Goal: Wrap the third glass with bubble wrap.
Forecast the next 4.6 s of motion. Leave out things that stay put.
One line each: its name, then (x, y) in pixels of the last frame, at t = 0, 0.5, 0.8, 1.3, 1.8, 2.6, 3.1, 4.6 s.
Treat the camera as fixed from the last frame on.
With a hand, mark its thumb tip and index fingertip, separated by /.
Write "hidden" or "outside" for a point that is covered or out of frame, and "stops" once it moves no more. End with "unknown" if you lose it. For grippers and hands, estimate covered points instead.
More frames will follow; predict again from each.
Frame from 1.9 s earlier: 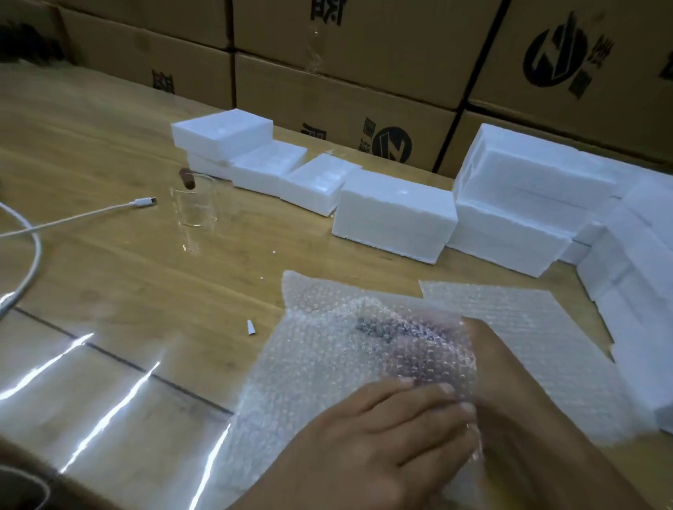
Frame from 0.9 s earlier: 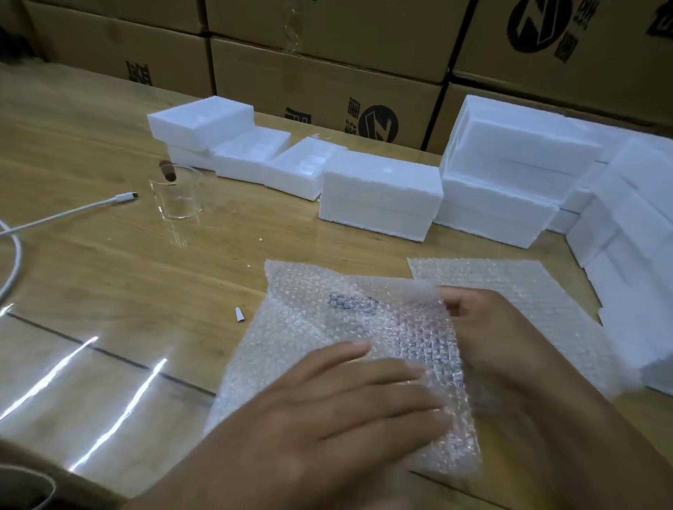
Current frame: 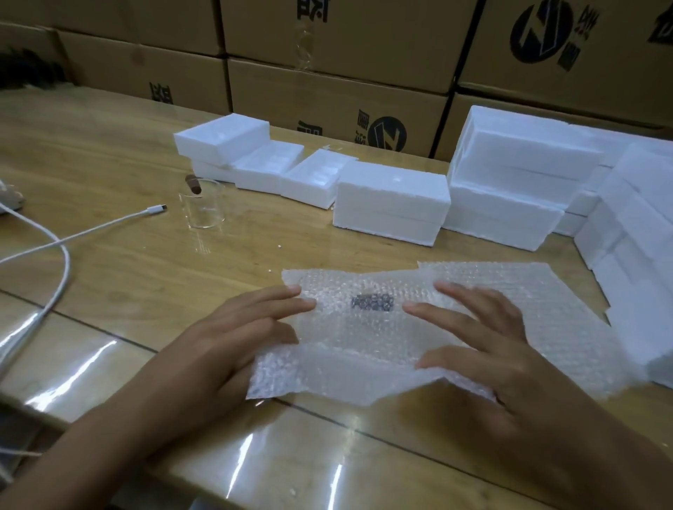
glass cup with wooden handle: (336, 307) (336, 307) (357, 310) (359, 303) (361, 306) (353, 309) (349, 316) (343, 313)
bubble wrap sheet: (363, 336) (375, 323) (375, 315) (378, 311) (382, 315) (374, 325) (368, 328) (363, 332)
left hand: (262, 349)/(297, 347) (302, 308)/(313, 304) (303, 271)/(310, 284) (307, 256)/(302, 280) (323, 260)/(342, 271) (316, 261)/(318, 279) (309, 270)/(311, 288) (355, 347)/(356, 284)
right hand: (434, 363)/(412, 368) (436, 313)/(404, 296) (423, 299)/(407, 305) (424, 293)/(419, 316) (440, 300)/(428, 298) (399, 294)/(409, 319) (402, 300)/(398, 302) (362, 275)/(377, 305)

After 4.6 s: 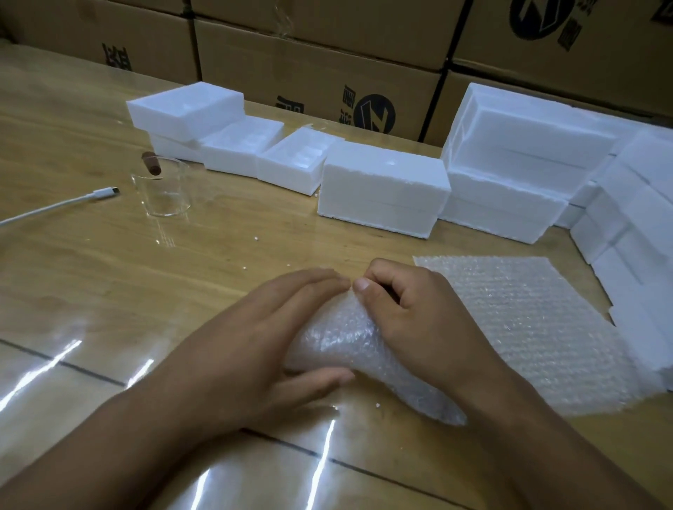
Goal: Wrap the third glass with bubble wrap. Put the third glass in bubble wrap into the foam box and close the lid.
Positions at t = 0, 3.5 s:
glass cup with wooden handle: (339, 334) (511, 350)
bubble wrap sheet: (357, 347) (540, 340)
white foam box base: (186, 110) (392, 374)
left hand: (350, 368)/(349, 287) (311, 358)/(308, 274)
right hand: (356, 277)/(374, 313) (570, 426)/(519, 388)

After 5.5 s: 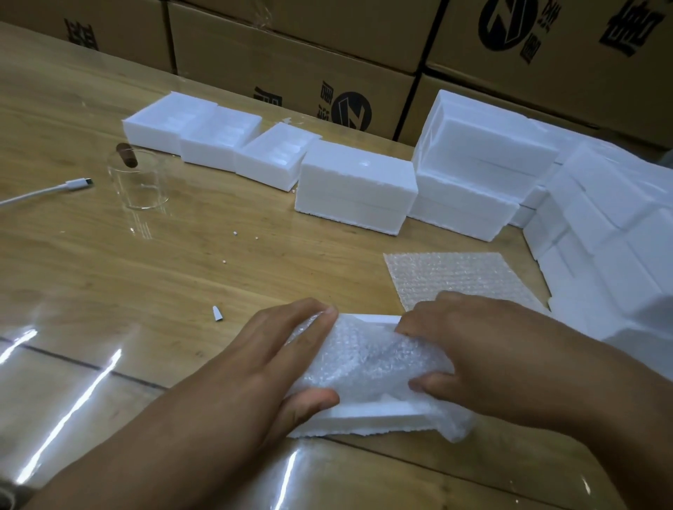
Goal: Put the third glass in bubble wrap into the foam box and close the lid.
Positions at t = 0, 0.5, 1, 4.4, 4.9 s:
white foam box base: (363, 389) (378, 388) (378, 388) hidden (370, 389)
right hand: (396, 374)/(386, 335) (413, 378)/(405, 334) (402, 369)/(412, 370) (350, 253)/(331, 265) (385, 378)/(369, 326)

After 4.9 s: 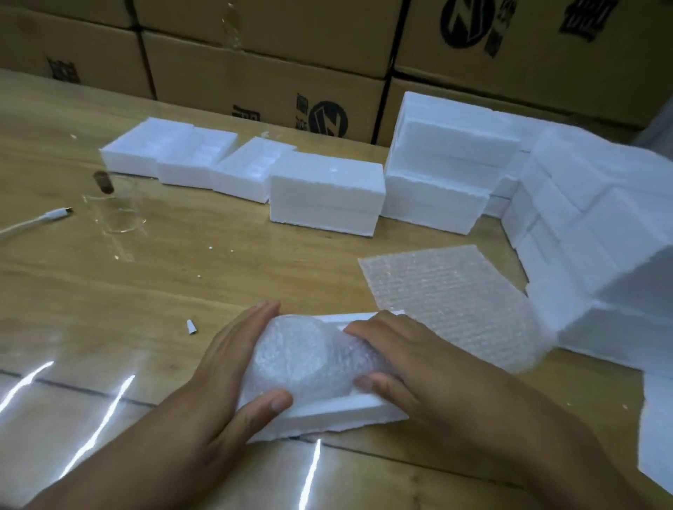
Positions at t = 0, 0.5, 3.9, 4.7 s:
white foam box base: (328, 387) (328, 386) (328, 397) (325, 407)
white foam box lid: (251, 168) (251, 168) (341, 332) (339, 341)
left hand: (288, 393)/(275, 292) (271, 392)/(285, 286) (246, 291)/(287, 274) (256, 302)/(288, 269)
right hand: (349, 376)/(333, 326) (349, 367)/(355, 355) (426, 317)/(421, 279) (417, 329)/(412, 288)

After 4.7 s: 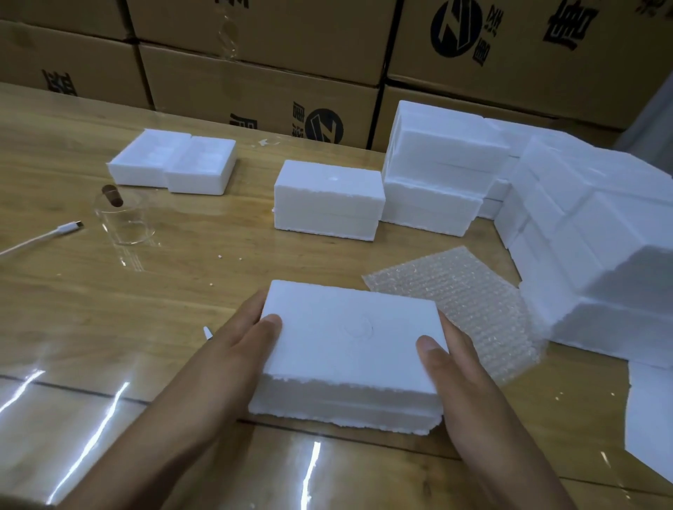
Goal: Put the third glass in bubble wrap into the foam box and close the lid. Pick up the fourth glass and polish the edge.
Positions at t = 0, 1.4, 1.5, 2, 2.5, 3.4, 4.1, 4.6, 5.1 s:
white foam box base: (345, 402) (339, 401) (339, 402) (342, 403) (348, 408) (331, 179) (333, 168) stops
white foam box lid: (351, 342) (336, 344) (336, 342) (346, 341) (347, 341) (336, 138) stops
left hand: (275, 309)/(302, 277) (315, 309)/(316, 298) (314, 315)/(327, 305) (310, 311)/(322, 302) (287, 361)/(297, 328) (285, 123)/(300, 140) (298, 125)/(302, 140) (273, 99)/(254, 104) (165, 215)/(80, 194)
right hand: (424, 329)/(417, 292) (373, 300)/(371, 287) (375, 296)/(369, 280) (406, 316)/(418, 276) (408, 317)/(437, 290) (408, 135)/(386, 158) (389, 132)/(388, 150) (411, 105)/(418, 128) (212, 155)/(228, 193)

